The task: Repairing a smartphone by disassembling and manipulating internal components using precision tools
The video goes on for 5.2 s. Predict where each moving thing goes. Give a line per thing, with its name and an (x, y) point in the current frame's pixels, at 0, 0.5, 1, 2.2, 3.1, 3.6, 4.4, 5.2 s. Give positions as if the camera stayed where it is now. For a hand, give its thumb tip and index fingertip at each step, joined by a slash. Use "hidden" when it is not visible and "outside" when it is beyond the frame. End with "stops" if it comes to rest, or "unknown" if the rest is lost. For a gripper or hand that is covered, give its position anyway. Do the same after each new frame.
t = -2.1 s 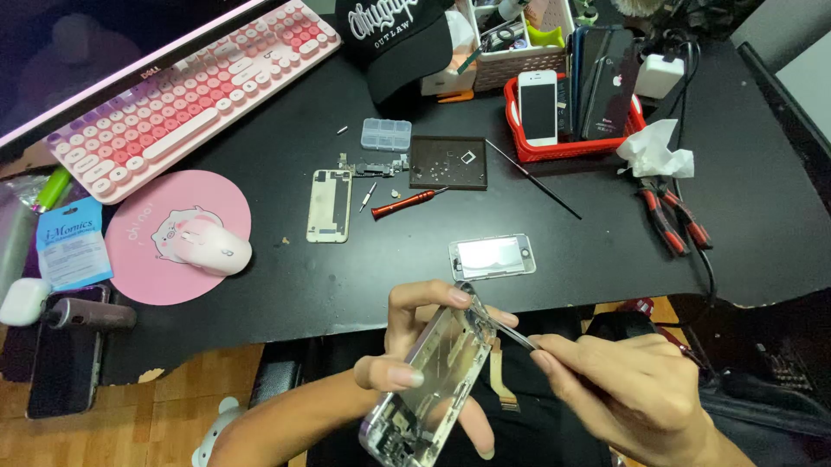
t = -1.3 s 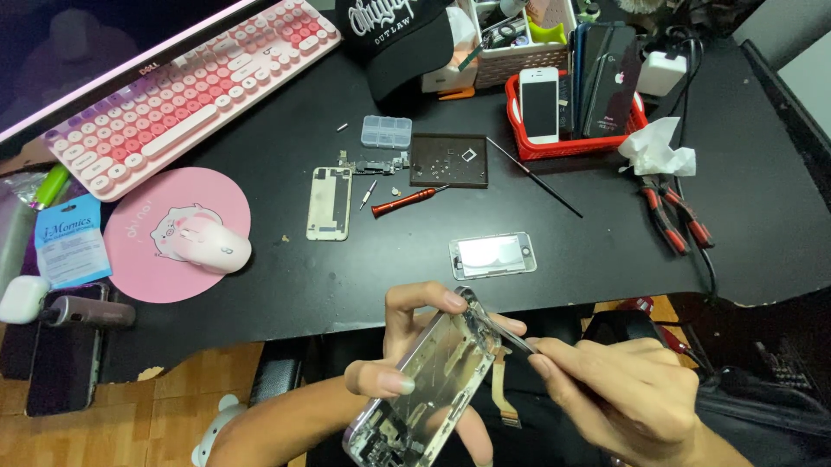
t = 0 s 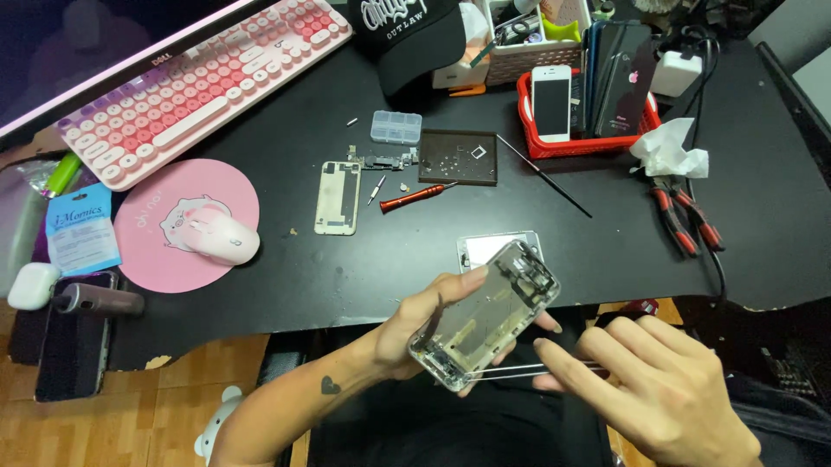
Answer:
open silver smartphone chassis: (484, 317) (495, 323) (495, 318) (502, 331) (497, 314) (464, 276) (454, 307) (451, 322)
metal tweezers: (535, 370) (528, 362) (525, 359) (521, 356) (527, 343) (568, 318) (578, 284) (574, 284)
left hand: (479, 268)/(543, 296) (504, 278)/(551, 321) (497, 273)/(526, 332) (521, 313)/(482, 348) (500, 268)/(523, 336) (442, 316)/(495, 227) (501, 364)/(454, 277) (497, 385)/(446, 277)
right hand: (534, 371)/(556, 347) (525, 368)/(543, 339) (522, 362)/(543, 337) (521, 361)/(551, 359) (525, 350)/(546, 333) (569, 338)/(548, 301) (595, 295)/(577, 262) (605, 271)/(579, 259)

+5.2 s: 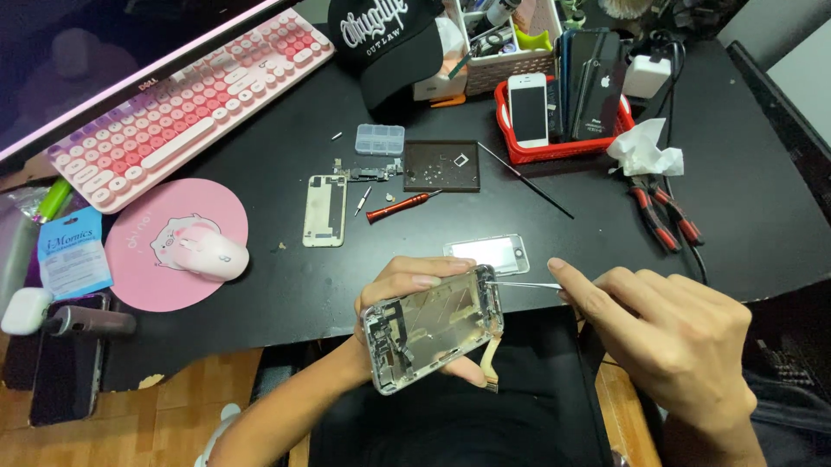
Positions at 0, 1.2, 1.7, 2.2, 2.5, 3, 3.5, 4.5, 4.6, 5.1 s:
open silver smartphone chassis: (432, 328) (426, 355) (427, 350) (426, 354) (427, 362) (441, 384) (426, 373) (470, 390) (472, 388) (477, 399)
metal tweezers: (552, 285) (555, 304) (549, 305) (550, 308) (557, 306) (557, 307) (556, 312) (566, 416) (555, 413) (581, 433)
left hand: (481, 389)/(424, 284) (484, 425)/(413, 314) (477, 418)/(411, 309) (476, 428)/(409, 317) (480, 430)/(420, 321) (499, 436)/(448, 347) (479, 447)/(411, 335) (519, 425)/(478, 395) (522, 420)/(482, 391) (518, 418)/(477, 416)
right hand: (580, 272)/(555, 261) (581, 284)/(557, 274) (569, 294)/(549, 279) (566, 296)/(548, 282) (590, 288)/(560, 282) (584, 294)/(555, 280) (571, 302)/(552, 287) (530, 347)/(521, 328) (546, 347)/(520, 324) (551, 381)/(527, 345)

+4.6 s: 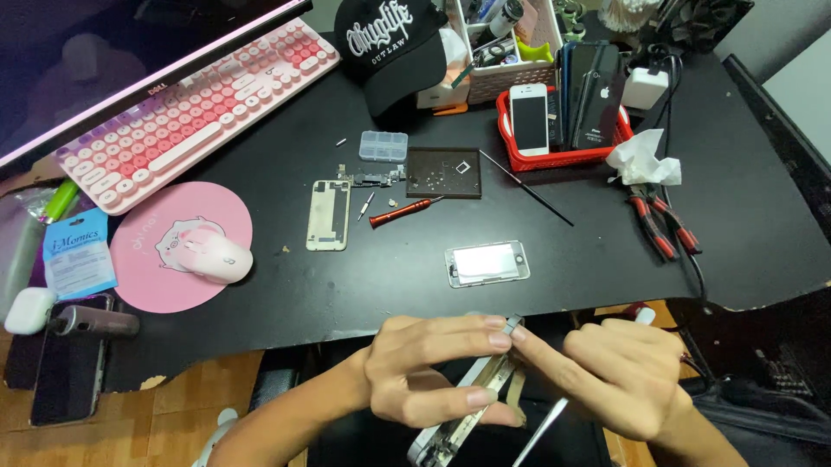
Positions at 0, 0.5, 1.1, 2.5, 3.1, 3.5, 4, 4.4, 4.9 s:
open silver smartphone chassis: (473, 389) (477, 400) (480, 399) (404, 287) (458, 334) (471, 350) (476, 354) (478, 361) (477, 364)
metal tweezers: (553, 415) (579, 435) (569, 416) (545, 328) (495, 374) (487, 381) (487, 385) (492, 393) (491, 395)
left hand: (521, 422)/(483, 391) (517, 420)/(477, 416) (521, 432)/(491, 402) (347, 304)/(450, 240) (447, 279)/(499, 356) (470, 294)/(514, 378) (478, 300)/(484, 404) (484, 304)/(486, 411) (487, 311)/(483, 408)
right hand: (545, 350)/(520, 327) (550, 383)/(526, 348) (548, 362)/(531, 348) (559, 307)/(540, 293) (525, 373)/(499, 351) (520, 382)/(495, 358) (519, 374)/(494, 361) (534, 366)/(496, 367) (537, 370)/(497, 371)

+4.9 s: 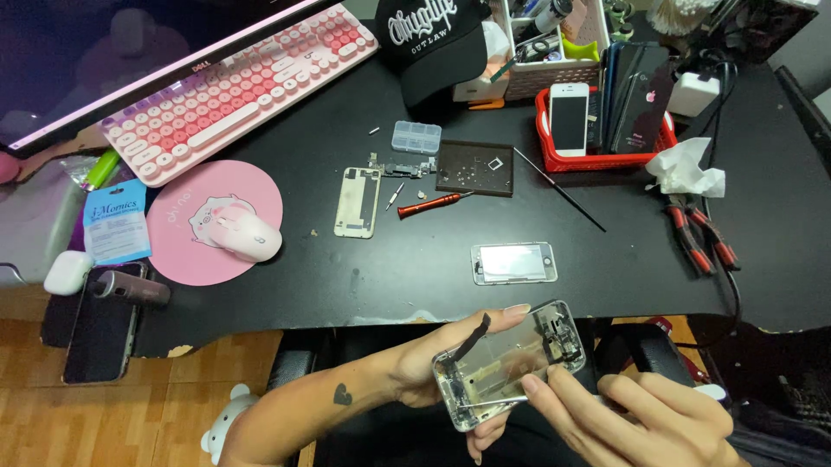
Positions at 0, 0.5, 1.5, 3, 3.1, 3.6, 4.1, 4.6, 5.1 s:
metal tweezers: (522, 398) (525, 402) (529, 405) (557, 415) (546, 431) (529, 406) (530, 404) (531, 403) (533, 410)
left hand: (521, 312)/(511, 410) (522, 316)/(505, 424) (518, 311)/(512, 425) (495, 295)/(560, 378) (496, 298)/(577, 364) (500, 302)/(575, 364) (499, 301)/(575, 365) (498, 300)/(578, 364) (498, 302)/(577, 373)
right hand: (572, 377)/(530, 374) (564, 384)/(531, 379) (553, 393)/(538, 380) (592, 413)/(559, 381) (582, 400)/(547, 390) (573, 387)/(535, 372) (577, 379)/(535, 370) (580, 392)/(536, 376) (583, 385)/(538, 377)

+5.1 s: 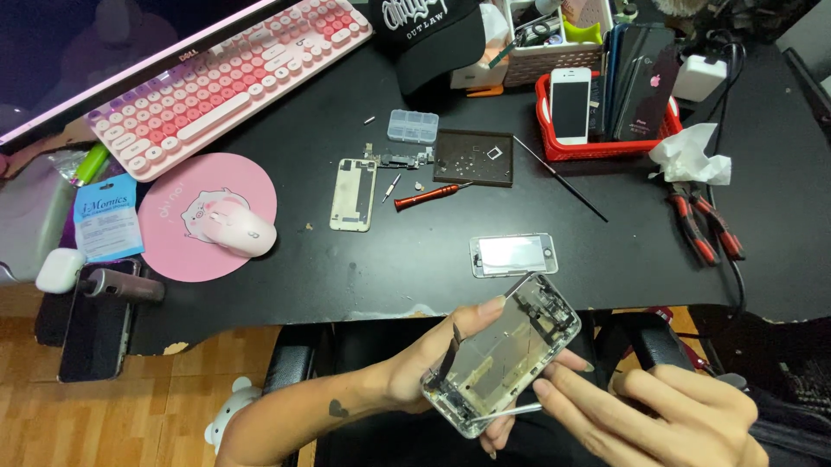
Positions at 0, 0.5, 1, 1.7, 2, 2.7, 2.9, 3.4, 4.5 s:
open silver smartphone chassis: (501, 354) (502, 354) (504, 352) (503, 353) (503, 353) (489, 346) (484, 343) (479, 340) (473, 340)
left hand: (498, 297)/(579, 368) (502, 295)/(578, 369) (501, 293)/(579, 364) (497, 292)/(577, 367) (499, 289)/(578, 366) (470, 283)/(574, 338) (456, 284)/(569, 329) (451, 282)/(566, 317) (442, 290)/(554, 306)
right hand: (586, 381)/(540, 374) (578, 400)/(532, 373) (577, 387)/(537, 371) (582, 383)/(537, 370) (583, 380)/(537, 368) (583, 410)/(549, 384) (599, 409)/(549, 389) (595, 417)/(552, 386) (584, 436)/(552, 389)

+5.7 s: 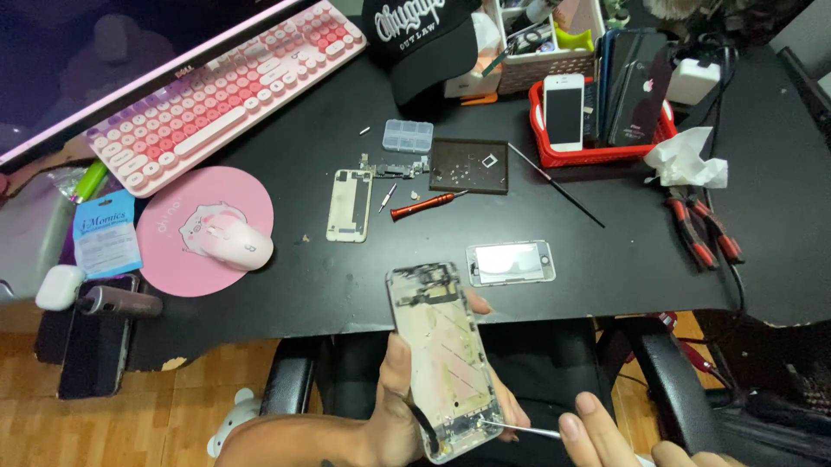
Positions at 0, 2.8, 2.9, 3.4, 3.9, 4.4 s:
open silver smartphone chassis: (443, 361) hidden (423, 392) (421, 405) (426, 431) (458, 455)
metal tweezers: (552, 435) (559, 392) (560, 393) (554, 395) (558, 403) (560, 404)
right hand: (587, 440)/(565, 422) (559, 397)/(551, 376) (559, 396)/(551, 377) (559, 399)/(553, 381) (566, 406)/(555, 389) (571, 410)/(553, 393)

